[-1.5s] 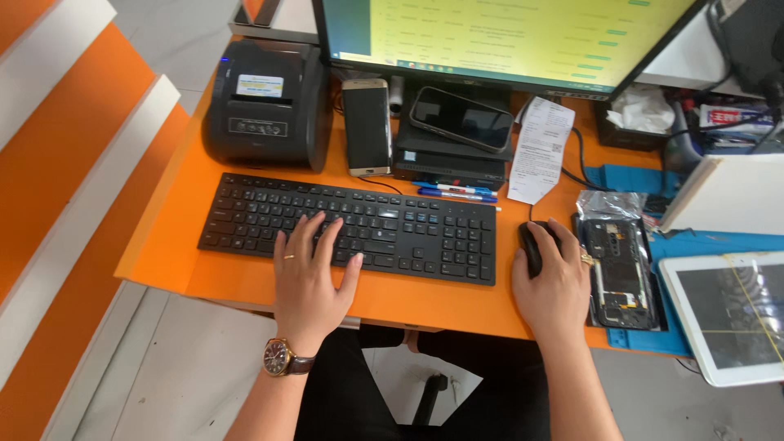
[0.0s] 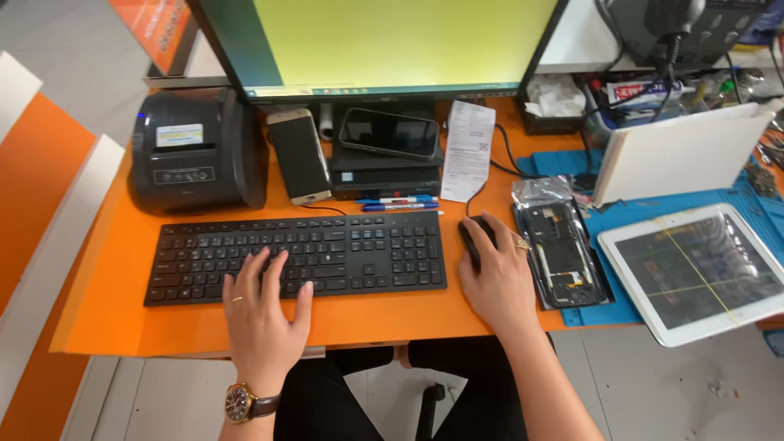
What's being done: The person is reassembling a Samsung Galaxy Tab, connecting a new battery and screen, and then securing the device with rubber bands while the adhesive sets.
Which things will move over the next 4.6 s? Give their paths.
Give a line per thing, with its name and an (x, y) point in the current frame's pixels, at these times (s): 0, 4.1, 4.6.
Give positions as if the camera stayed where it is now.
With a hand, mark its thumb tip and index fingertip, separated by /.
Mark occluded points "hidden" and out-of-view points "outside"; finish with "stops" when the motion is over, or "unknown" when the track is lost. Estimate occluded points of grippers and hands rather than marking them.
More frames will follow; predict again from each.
black Logitech computer mouse: (478, 243) (460, 261) (460, 261)
right hand: (467, 258)/(466, 226) (756, 310)/(743, 290) (755, 320)/(749, 287)

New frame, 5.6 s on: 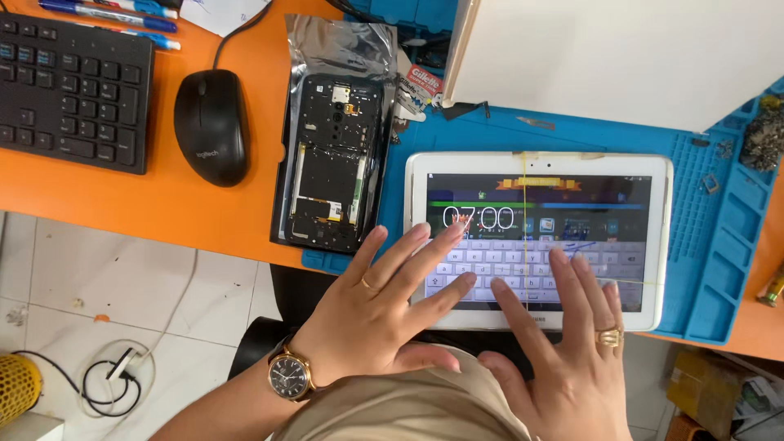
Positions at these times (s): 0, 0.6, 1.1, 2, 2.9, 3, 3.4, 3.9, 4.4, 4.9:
left hand: (461, 378)/(479, 281) (380, 319)/(377, 228) (367, 328)/(356, 255) (369, 321)/(365, 253) (364, 315)/(371, 256) (364, 314)/(370, 256) (365, 314)/(372, 256) (368, 311)/(373, 252) (362, 319)/(358, 255) (360, 315)/(351, 249)
right hand: (483, 353)/(503, 287) (592, 332)/(602, 306) (571, 325)/(591, 265) (509, 309)/(529, 259) (419, 309)/(437, 254) (410, 312)/(427, 251) (412, 332)/(424, 277) (472, 355)/(475, 313) (666, 322)/(664, 307) (638, 310)/(627, 273)

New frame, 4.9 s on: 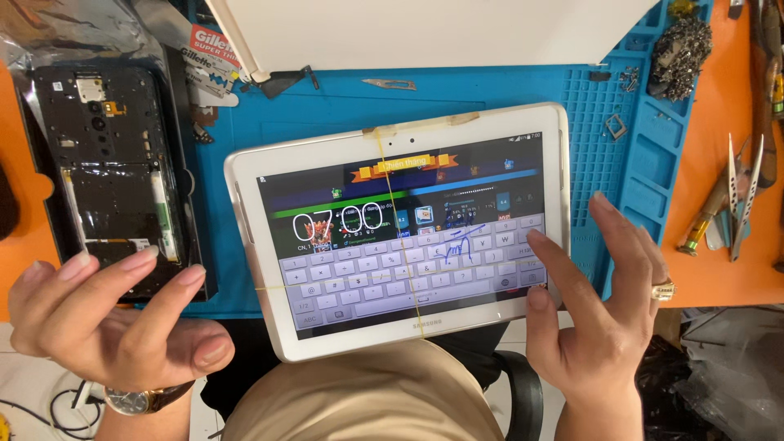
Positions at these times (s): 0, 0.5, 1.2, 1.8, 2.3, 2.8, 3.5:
right hand: (546, 291)/(535, 245) (552, 295)/(536, 244) (547, 299)/(532, 242) (541, 300)/(534, 243) (535, 296)/(530, 243) stops

